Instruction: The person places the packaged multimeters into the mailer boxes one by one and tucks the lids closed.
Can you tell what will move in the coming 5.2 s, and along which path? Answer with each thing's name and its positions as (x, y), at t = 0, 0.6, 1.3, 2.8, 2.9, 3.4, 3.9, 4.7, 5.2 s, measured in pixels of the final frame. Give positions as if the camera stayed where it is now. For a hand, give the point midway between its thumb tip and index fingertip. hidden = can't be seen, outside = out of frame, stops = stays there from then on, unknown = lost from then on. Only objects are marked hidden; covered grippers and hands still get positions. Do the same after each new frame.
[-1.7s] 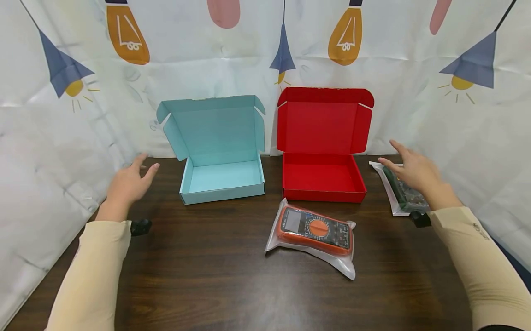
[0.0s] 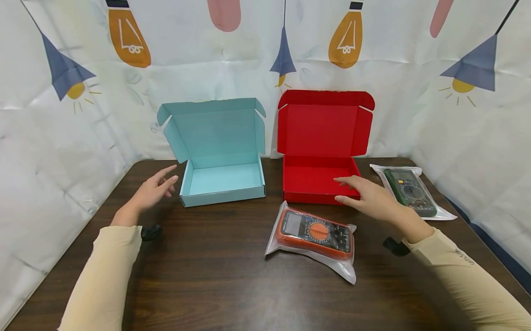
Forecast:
orange multimeter in clear bag: (315, 235) (315, 235) (315, 235) (314, 234) (314, 235) (315, 231) (309, 219) (292, 192) (280, 187)
left hand: (165, 171) (169, 173) (173, 175) (173, 179) stops
right hand: (331, 191) (306, 219) (293, 234) (292, 239) (292, 239) (292, 236) (288, 225) (271, 197) (260, 190)

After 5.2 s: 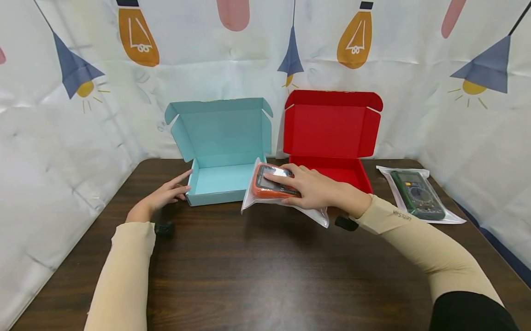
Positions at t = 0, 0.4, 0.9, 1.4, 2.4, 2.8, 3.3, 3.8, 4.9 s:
orange multimeter in clear bag: (287, 188) (278, 185) (265, 181) (252, 177) (236, 169) (233, 166) (233, 168) (234, 172) (232, 177)
right hand: (267, 191) (257, 188) (244, 184) (232, 181) (215, 172) (212, 170) (212, 172) (212, 175) (210, 182)

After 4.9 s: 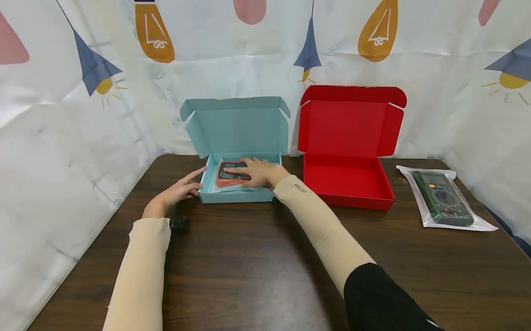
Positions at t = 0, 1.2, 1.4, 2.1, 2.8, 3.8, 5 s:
left hand: (193, 176) (193, 174) (193, 174) (193, 175) (179, 150) (178, 129) (181, 138)
right hand: (224, 179) (229, 180) (231, 181) (247, 180) (279, 151) (277, 131) (269, 145)

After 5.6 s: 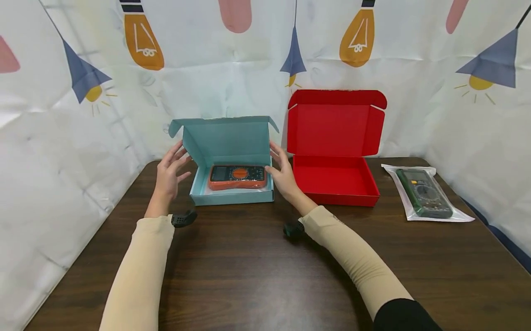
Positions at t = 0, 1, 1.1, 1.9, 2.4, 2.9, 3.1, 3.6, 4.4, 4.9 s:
light blue mailer box: (231, 165) (230, 167) (231, 167) (231, 169) (229, 169) (229, 170) (229, 171) (229, 173) (229, 176) (230, 177)
left hand: (172, 147) (172, 150) (172, 151) (164, 150) (161, 129) (172, 136) (173, 142) (176, 152) (178, 161) (179, 168)
right hand: (259, 152) (259, 157) (260, 157) (262, 155) (266, 131) (258, 136) (257, 141) (258, 150) (255, 165) (255, 173)

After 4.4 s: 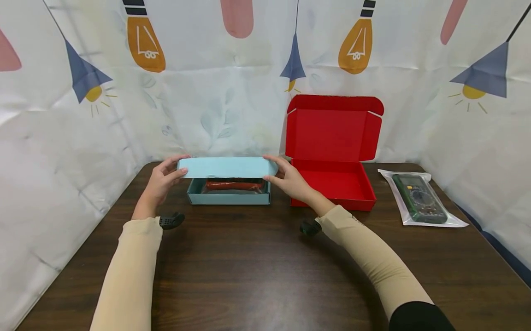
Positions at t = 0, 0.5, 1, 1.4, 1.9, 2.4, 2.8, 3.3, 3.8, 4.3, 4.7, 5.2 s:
left hand: (178, 162) (179, 169) (181, 175) (185, 177) (193, 182) (195, 184) (196, 187) (202, 186) (202, 187) (200, 188) stops
right hand: (254, 167) (255, 175) (253, 183) (253, 186) (252, 192) (251, 193) (249, 198) (249, 198) (249, 197) (247, 193) (245, 191) (249, 193)

